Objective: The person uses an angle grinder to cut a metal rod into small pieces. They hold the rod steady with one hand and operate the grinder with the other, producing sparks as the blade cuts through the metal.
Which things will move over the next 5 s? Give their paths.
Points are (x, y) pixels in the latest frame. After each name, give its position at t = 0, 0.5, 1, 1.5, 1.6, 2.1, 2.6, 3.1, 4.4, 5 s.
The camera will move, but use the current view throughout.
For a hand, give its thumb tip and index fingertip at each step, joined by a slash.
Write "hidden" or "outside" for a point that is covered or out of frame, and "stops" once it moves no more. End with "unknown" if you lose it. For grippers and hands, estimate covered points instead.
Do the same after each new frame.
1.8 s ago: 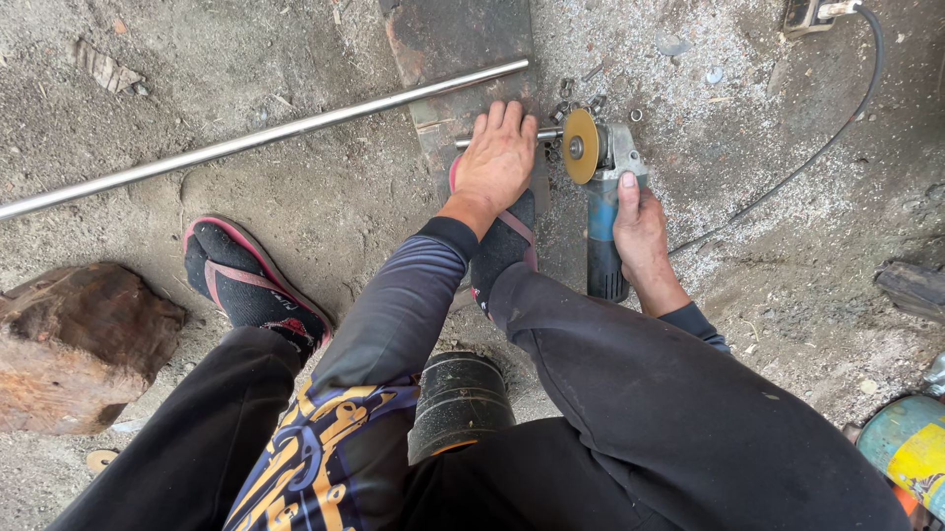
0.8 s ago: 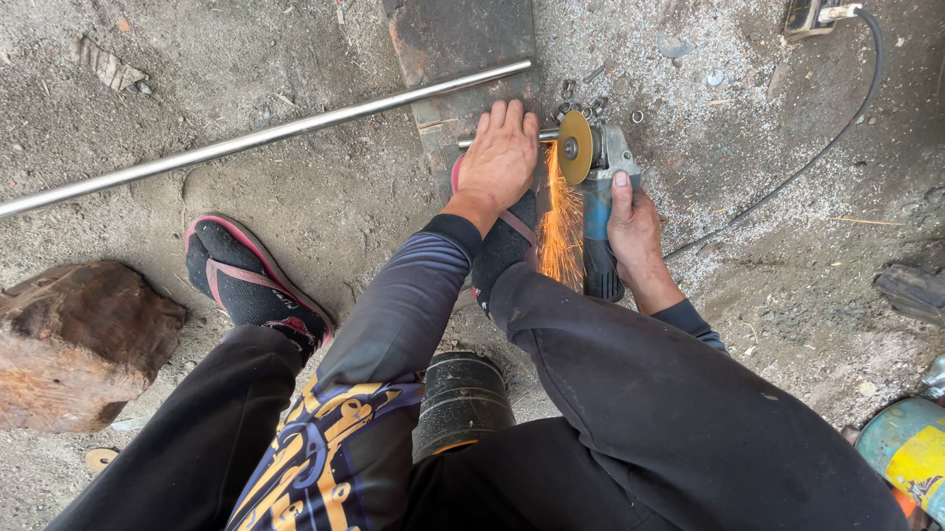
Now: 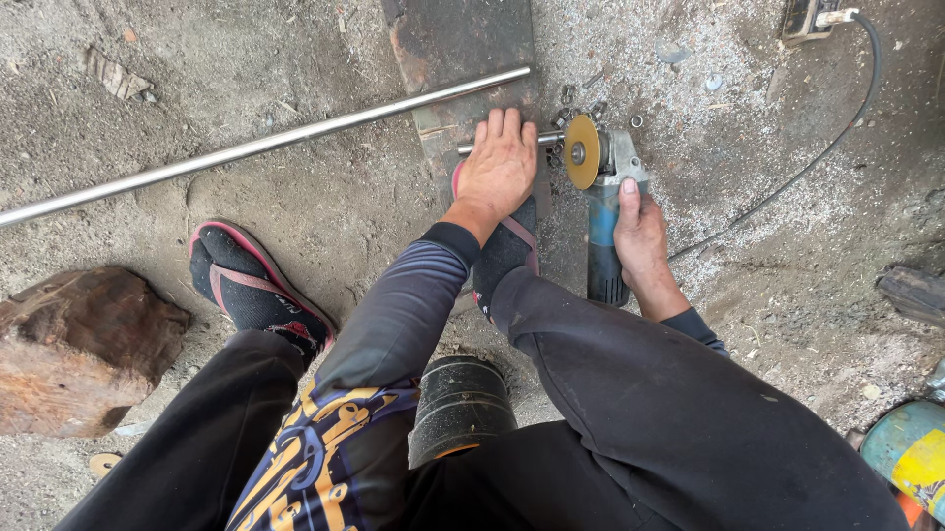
blue angle grinder with yellow disc: (604, 202) (599, 205) (598, 202) (598, 201) (599, 200) (600, 219) (598, 209) (571, 346) (597, 206) (601, 200)
short metal rod: (511, 143) (511, 144) (510, 142) (512, 143) (511, 141) (510, 159) (510, 148) (491, 294) (508, 149) (511, 144)
left hand: (527, 148)/(523, 138) (524, 150)/(525, 130) (520, 150)/(524, 127) (525, 148)/(527, 126) (526, 147)/(529, 126) (527, 169)/(525, 152) (525, 157)/(524, 138) (506, 292)/(505, 271) (523, 152)/(522, 136) (526, 152)/(528, 131)
right hand: (632, 181)/(610, 193) (619, 187)/(610, 201) (620, 182)/(609, 198) (621, 181)/(608, 201) (624, 181)/(612, 193) (624, 208)/(605, 229) (620, 193)/(608, 203) (588, 320)/(586, 325) (618, 190)/(609, 209) (623, 184)/(614, 202)

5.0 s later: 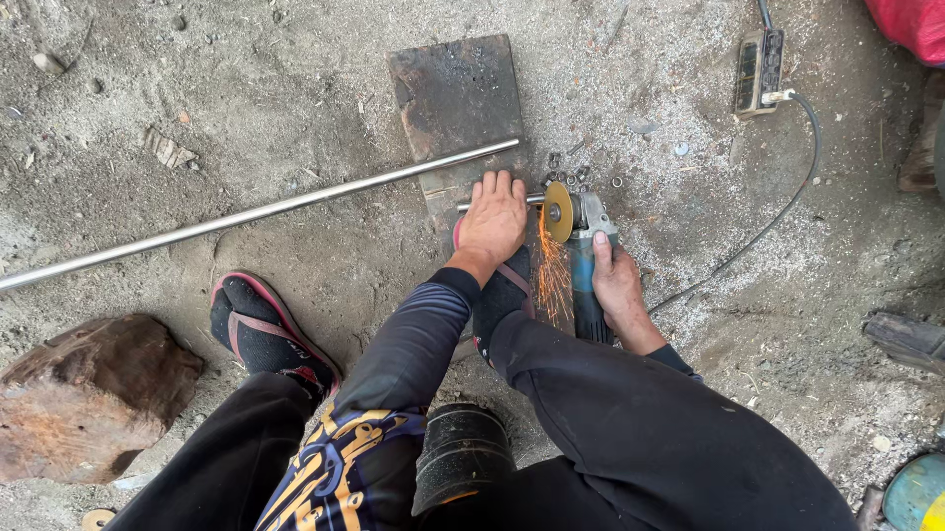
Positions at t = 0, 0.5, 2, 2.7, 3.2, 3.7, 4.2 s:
blue angle grinder with yellow disc: (583, 249) (583, 250) (585, 247) (583, 245) (586, 243) (578, 288) (570, 469)
short metal rod: (501, 204) (502, 203) (503, 202) (502, 202) (504, 199) (499, 247) (494, 438)
left hand: (513, 210)/(515, 192) (513, 208)/(514, 192) (515, 210)/(527, 192) (514, 211)/(527, 188) (515, 209)/(526, 186) (509, 256)/(518, 236) (501, 449)/(507, 423)
right hand: (600, 236)/(596, 251) (599, 235)/(596, 262) (601, 229)/(589, 244) (601, 227)/(591, 241) (606, 227)/(592, 241) (593, 273)/(588, 289) (579, 450)/(587, 469)

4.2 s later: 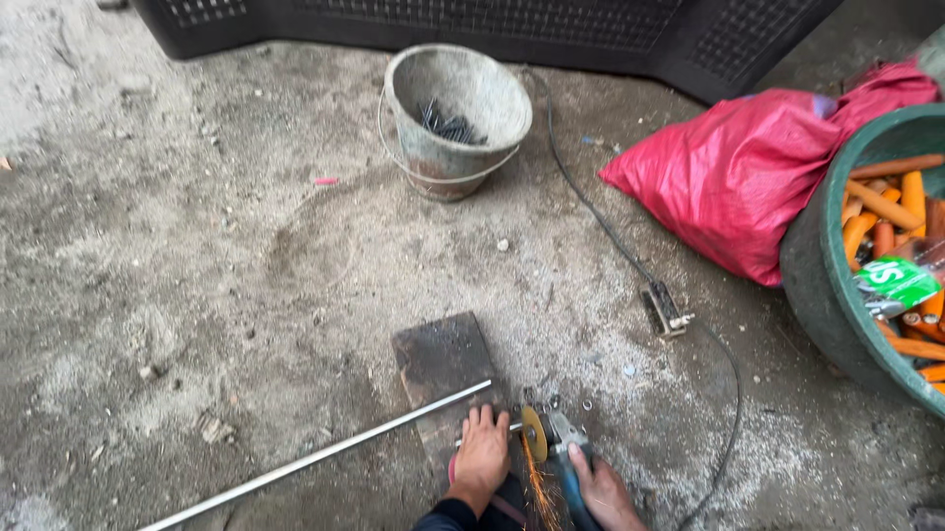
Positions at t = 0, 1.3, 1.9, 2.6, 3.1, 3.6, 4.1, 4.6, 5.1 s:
blue angle grinder with yellow disc: (567, 465) (582, 297) (590, 254) (590, 251) (589, 250) (593, 252) (588, 252) stops
short metal rod: (490, 435) (500, 256) (506, 207) stops
left hand: (497, 445)/(504, 420) (509, 262)/(509, 242) (521, 214)/(519, 198) stops
right hand: (576, 446)/(584, 465) (596, 287)/(596, 296) (606, 238)/(595, 248) (606, 236)/(599, 244) (604, 234)/(602, 244) (612, 236)/(599, 247) (606, 237)/(594, 252) (604, 234)/(598, 249) (603, 231)/(596, 242)

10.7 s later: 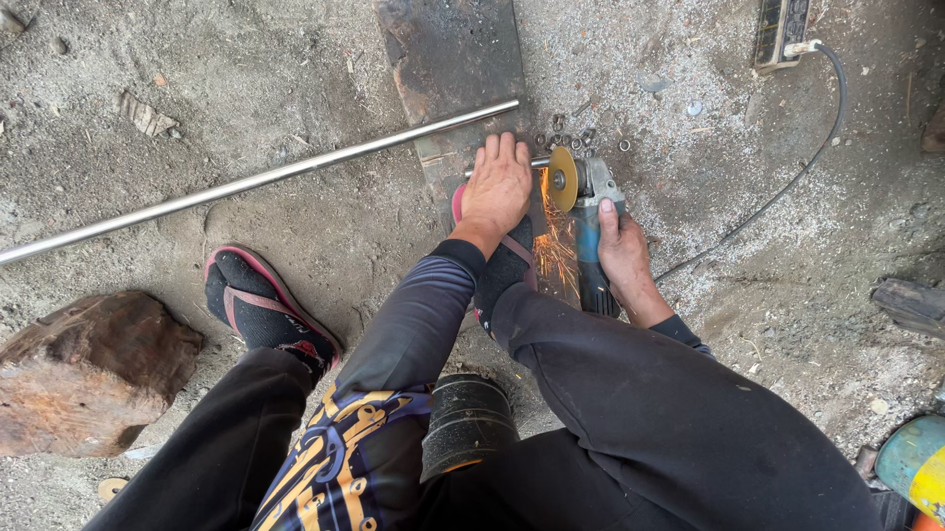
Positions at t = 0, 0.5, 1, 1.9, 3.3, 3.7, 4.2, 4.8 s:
right hand: (605, 202)/(599, 218) (604, 203)/(598, 223) (605, 199)/(596, 218) (615, 194)/(603, 201) stops

